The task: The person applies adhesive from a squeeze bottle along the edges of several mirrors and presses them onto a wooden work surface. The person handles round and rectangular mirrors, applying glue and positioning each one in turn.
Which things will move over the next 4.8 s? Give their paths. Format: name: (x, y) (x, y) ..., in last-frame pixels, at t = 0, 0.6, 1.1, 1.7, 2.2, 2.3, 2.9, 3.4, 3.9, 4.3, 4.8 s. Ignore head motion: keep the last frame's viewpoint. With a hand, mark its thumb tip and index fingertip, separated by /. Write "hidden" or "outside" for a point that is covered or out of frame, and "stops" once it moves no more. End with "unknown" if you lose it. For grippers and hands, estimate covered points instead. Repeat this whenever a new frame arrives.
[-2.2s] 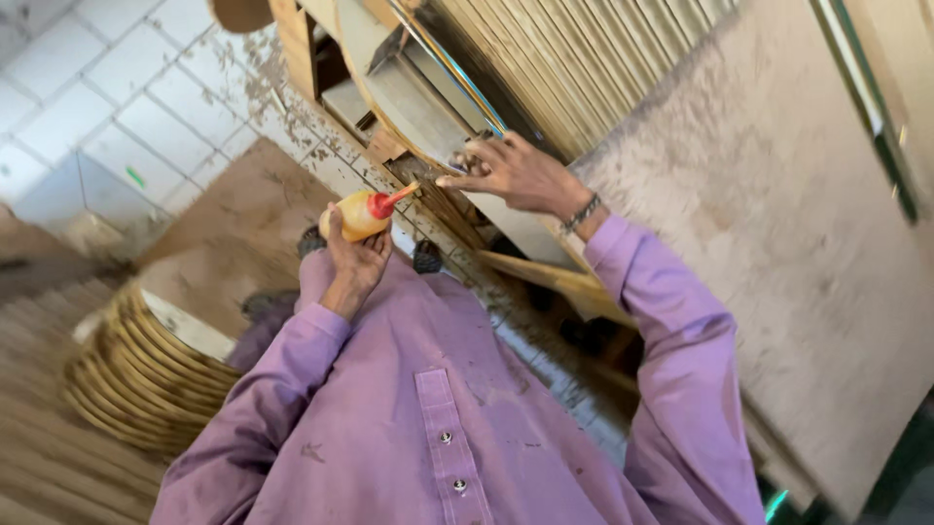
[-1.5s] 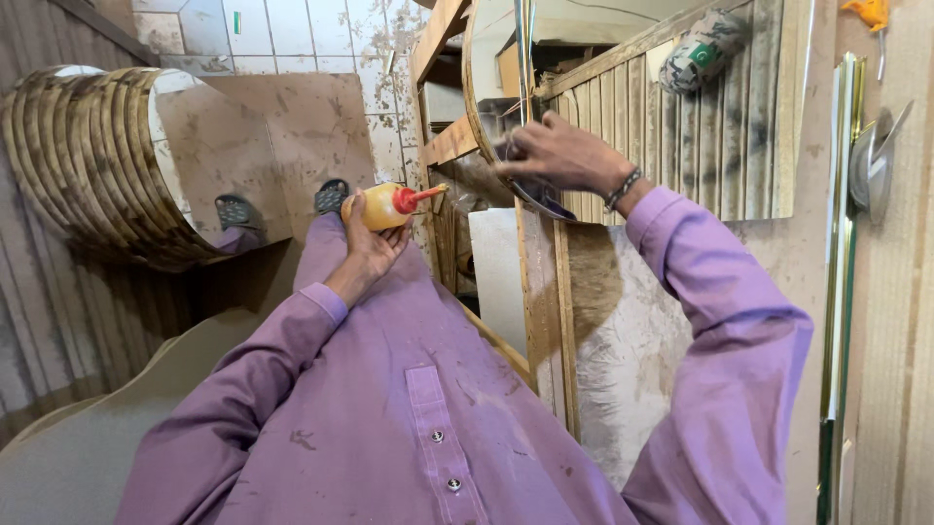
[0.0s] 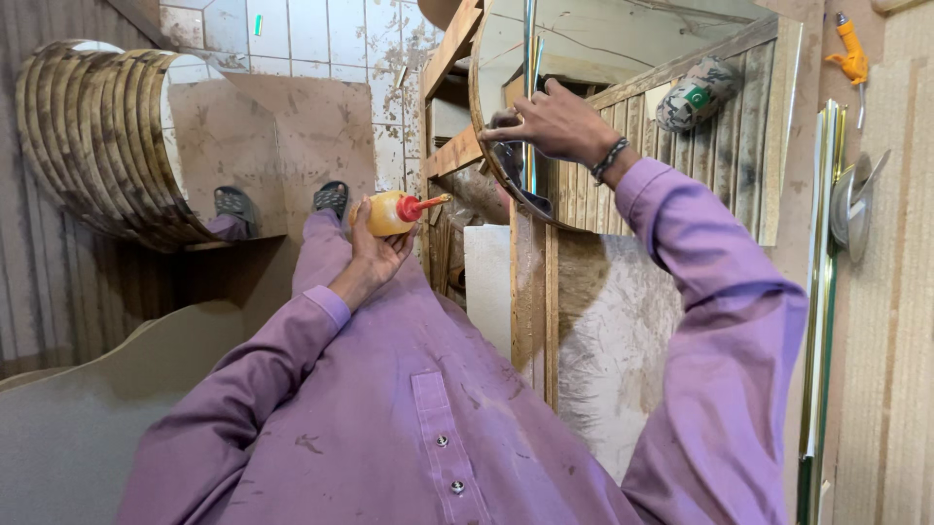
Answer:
yellow glue squeeze bottle with red nozzle: (388, 213) (416, 208) (541, 283) (660, 355) stops
arch-shaped mirror: (630, 102) (630, 102) (630, 102) (609, 137) (537, 105) (528, 88) (513, 6) (580, 111) (587, 96) (585, 89) (586, 88)
left hand: (361, 198)/(398, 210) (389, 192)/(428, 205) (519, 253)/(537, 281) (479, 150)/(478, 163) (452, 136)/(445, 137) (409, 103)/(408, 114) outside outside (474, 67)/(468, 7) (458, 70)/(503, 44) (468, 61)/(502, 45)
right hand: (519, 128)/(477, 132) (546, 197)/(510, 198) (515, 295)/(589, 268) (636, 348)/(679, 387) (526, 278)/(528, 269) (525, 277)/(524, 254) (430, 222)/(465, 218) (499, 261)/(506, 261) (512, 339)/(508, 371) (515, 339)/(510, 368) (514, 331)/(510, 364)

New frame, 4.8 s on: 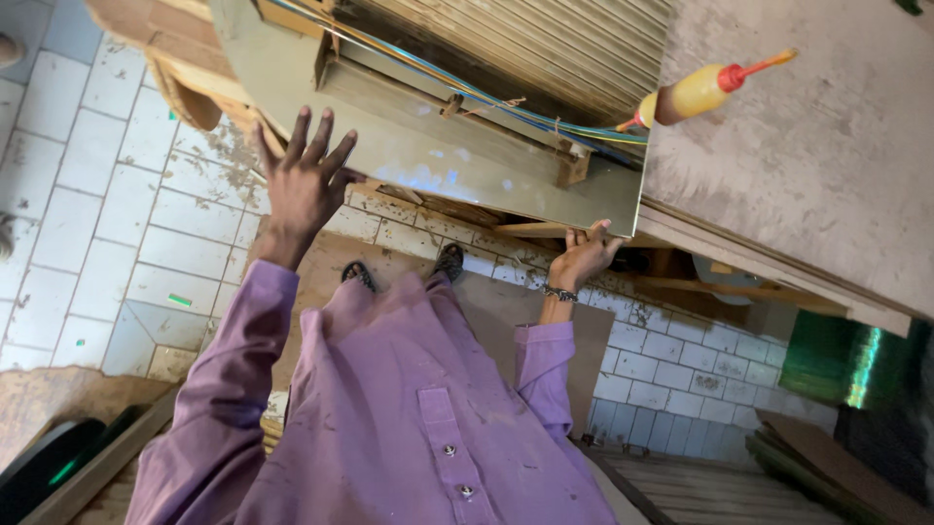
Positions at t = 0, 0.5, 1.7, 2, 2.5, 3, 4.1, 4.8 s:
yellow glue squeeze bottle with red nozzle: (695, 93) (695, 93) (695, 93) (705, 61) (483, 220) (192, 233) (281, 229) (388, 247)
arch-shaped mirror: (445, 80) (481, 104) (462, 9) stops
left hand: (357, 177)/(356, 138) (361, 166)/(355, 125) (374, 173)/(319, 160) (468, 231)/(481, 233) (534, 226)/(435, 240) (280, 221)/(187, 239) (300, 244)/(280, 228) (395, 257)/(381, 246)
right hand: (608, 225)/(627, 234) (612, 216)/(628, 221) (717, 158)/(777, 142) (689, 71)/(743, 26) (522, 183)/(453, 157) (304, 109)/(255, 59) (324, 101)/(267, 103) (386, 110)/(356, 156)

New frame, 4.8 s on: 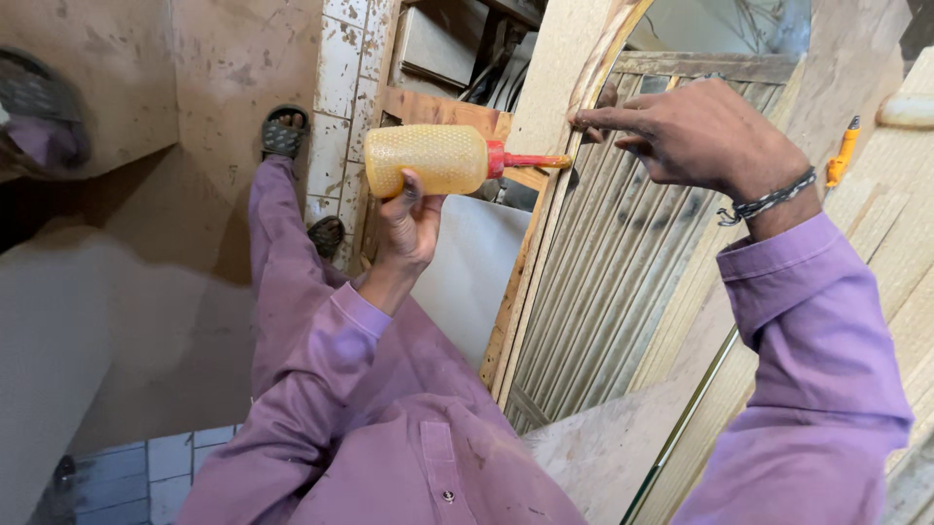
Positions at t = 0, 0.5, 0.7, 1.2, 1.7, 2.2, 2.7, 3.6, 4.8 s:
yellow glue squeeze bottle with red nozzle: (430, 159) (428, 178) (420, 171) (471, 101) (438, 155) (433, 209) (424, 258) (408, 360) (430, 283)
left hand: (411, 171)/(411, 145) (417, 198)/(397, 148) (439, 208)/(380, 125) (481, 136)/(438, 61) (426, 179)/(401, 141) (416, 223)/(414, 192) (403, 269)/(407, 239) (390, 363)/(404, 340) (431, 301)/(413, 271)
right hand: (634, 152)/(575, 113) (624, 157)/(571, 123) (624, 154)/(572, 123) (640, 107)/(602, 35) (633, 145)/(577, 109) (622, 183)/(556, 173) (601, 230)/(545, 212) (559, 365)/(507, 347) (553, 298)/(547, 234)

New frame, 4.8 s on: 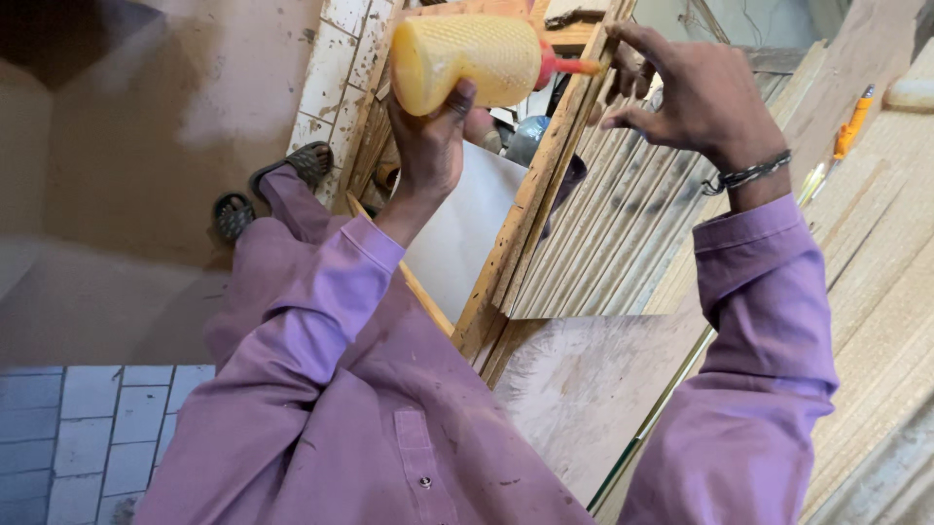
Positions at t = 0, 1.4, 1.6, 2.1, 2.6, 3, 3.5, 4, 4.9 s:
yellow glue squeeze bottle with red nozzle: (470, 61) (403, 283) (392, 290) (390, 275) (374, 283) (318, 282) (279, 234) (353, 112) (484, 43)
left hand: (467, 86)/(449, 54) (390, 291)/(404, 267) (376, 296)/(395, 273) (360, 285)/(400, 260) (327, 295)/(390, 289) (276, 293)/(339, 281) (247, 254)/(286, 215) (328, 154)/(347, 88) (509, 116)/(463, 11)
right hand: (603, 124)/(617, 18) (530, 331)/(505, 287) (528, 349)/(504, 310) (547, 330)/(527, 288) (401, 396)/(437, 321) (353, 391)/(388, 310) (416, 421)/(419, 309) (645, 108)/(610, 49) (607, 215)/(547, 194)

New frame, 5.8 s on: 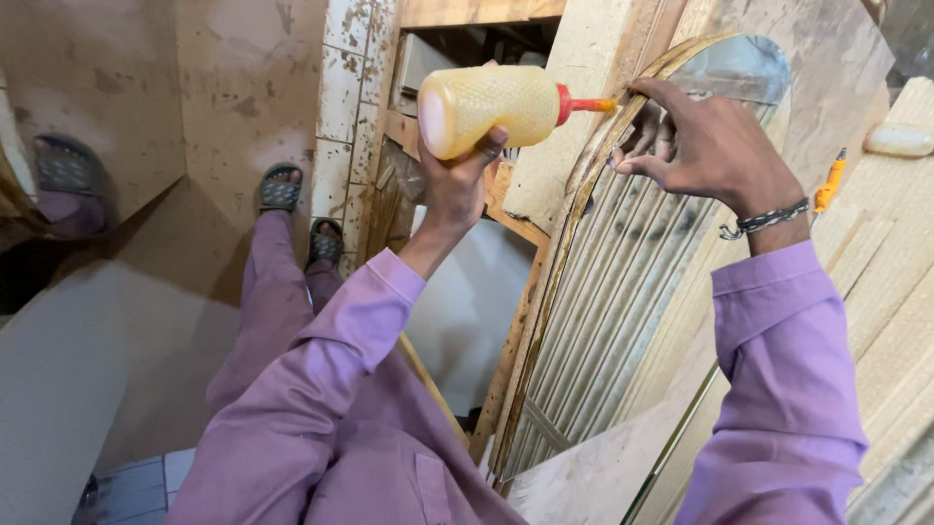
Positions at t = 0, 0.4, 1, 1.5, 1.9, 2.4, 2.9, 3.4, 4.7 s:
yellow glue squeeze bottle with red nozzle: (492, 109) (480, 124) (448, 189) (445, 243) (440, 284) (432, 333) (435, 444) (443, 329) (413, 400)
left hand: (503, 135)/(467, 79) (480, 142)/(453, 101) (444, 201)/(427, 173) (433, 247)/(430, 227) (428, 290)/(427, 267) (421, 339)/(417, 313) (450, 444)/(418, 430) (448, 344)/(427, 312) (404, 412)/(409, 381)
right hand: (619, 177)/(642, 83) (618, 189)/(611, 111) (634, 205)/(577, 161) (614, 255)/(558, 220) (609, 269)/(553, 243) (594, 323)/(537, 297) (570, 342)/(552, 286) (564, 343)/(546, 274) (557, 405)/(510, 377)

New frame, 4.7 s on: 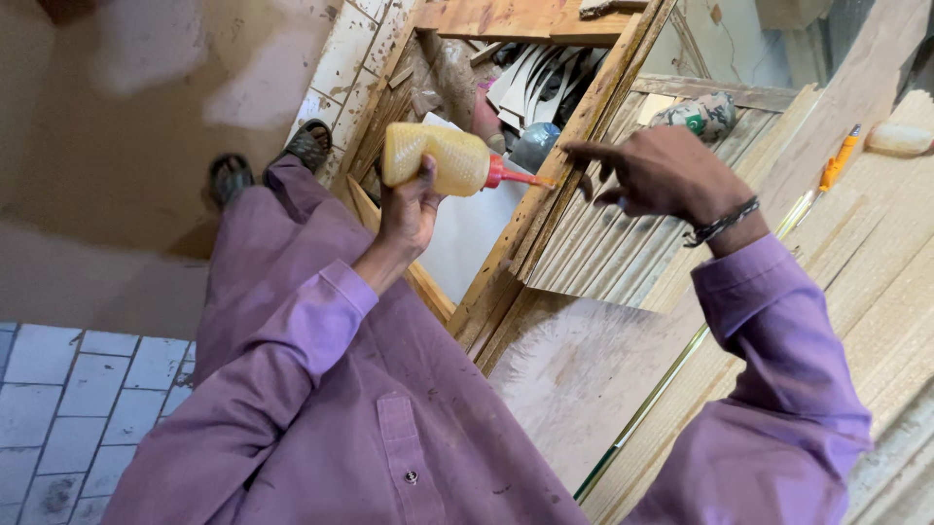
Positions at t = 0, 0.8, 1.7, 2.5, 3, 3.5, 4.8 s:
yellow glue squeeze bottle with red nozzle: (439, 159) (395, 247) (415, 241) (499, 223) (685, 168) (666, 62) (727, 10)
left hand: (430, 159)/(438, 141) (385, 243)/(399, 227) (405, 233)/(417, 225) (473, 207)/(513, 234) (655, 242)/(706, 140) (624, 144)/(720, 23) (661, 79)/outside
right hand: (617, 193)/(571, 146) (538, 329)/(499, 278) (566, 297)/(520, 274) (502, 283)/(615, 219) (609, 214)/(747, 192) (666, 108)/(852, 146) (728, 178)/(902, 97)

